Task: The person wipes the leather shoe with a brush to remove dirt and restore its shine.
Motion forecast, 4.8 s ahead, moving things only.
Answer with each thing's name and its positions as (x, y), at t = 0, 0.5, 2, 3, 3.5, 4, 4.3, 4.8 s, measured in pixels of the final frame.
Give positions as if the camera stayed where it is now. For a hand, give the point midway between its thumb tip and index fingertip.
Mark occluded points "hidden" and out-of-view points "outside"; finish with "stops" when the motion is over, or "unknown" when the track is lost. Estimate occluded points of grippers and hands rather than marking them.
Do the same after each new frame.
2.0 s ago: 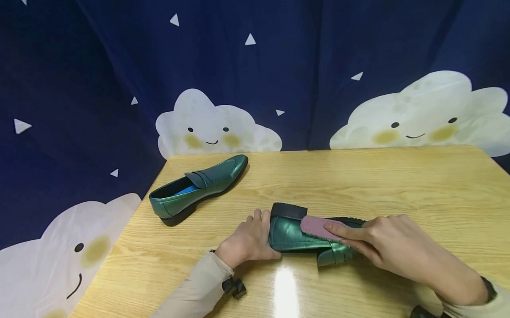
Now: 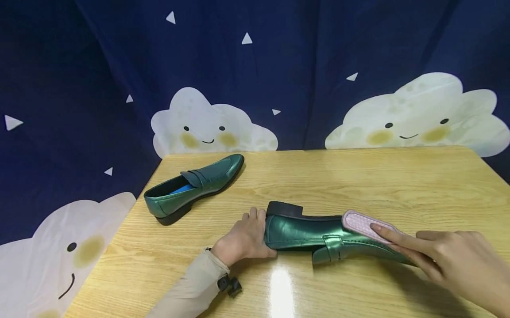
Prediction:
pink shoe brush: (375, 230) (382, 239) (435, 262) (439, 267) (436, 260) (434, 252) (396, 237) (342, 219)
right hand: (384, 244) (390, 256) (455, 278) (458, 279) unknown

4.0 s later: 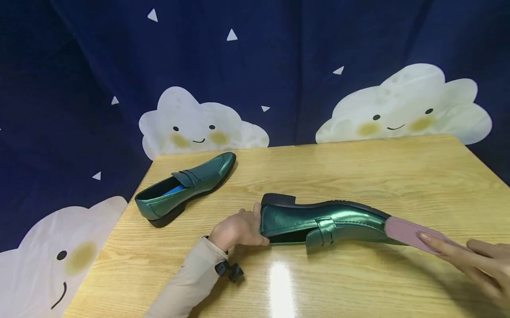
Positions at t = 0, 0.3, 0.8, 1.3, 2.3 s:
green leather loafer: (330, 223) (330, 224) (326, 226) (338, 209) (213, 204)
pink shoe brush: (421, 238) (385, 225) (333, 210) (401, 188) (432, 203)
left hand: (266, 224) (267, 225) (265, 228) (270, 201) (171, 215)
right hand: (441, 247) (402, 234) (346, 214) (414, 192) (442, 217)

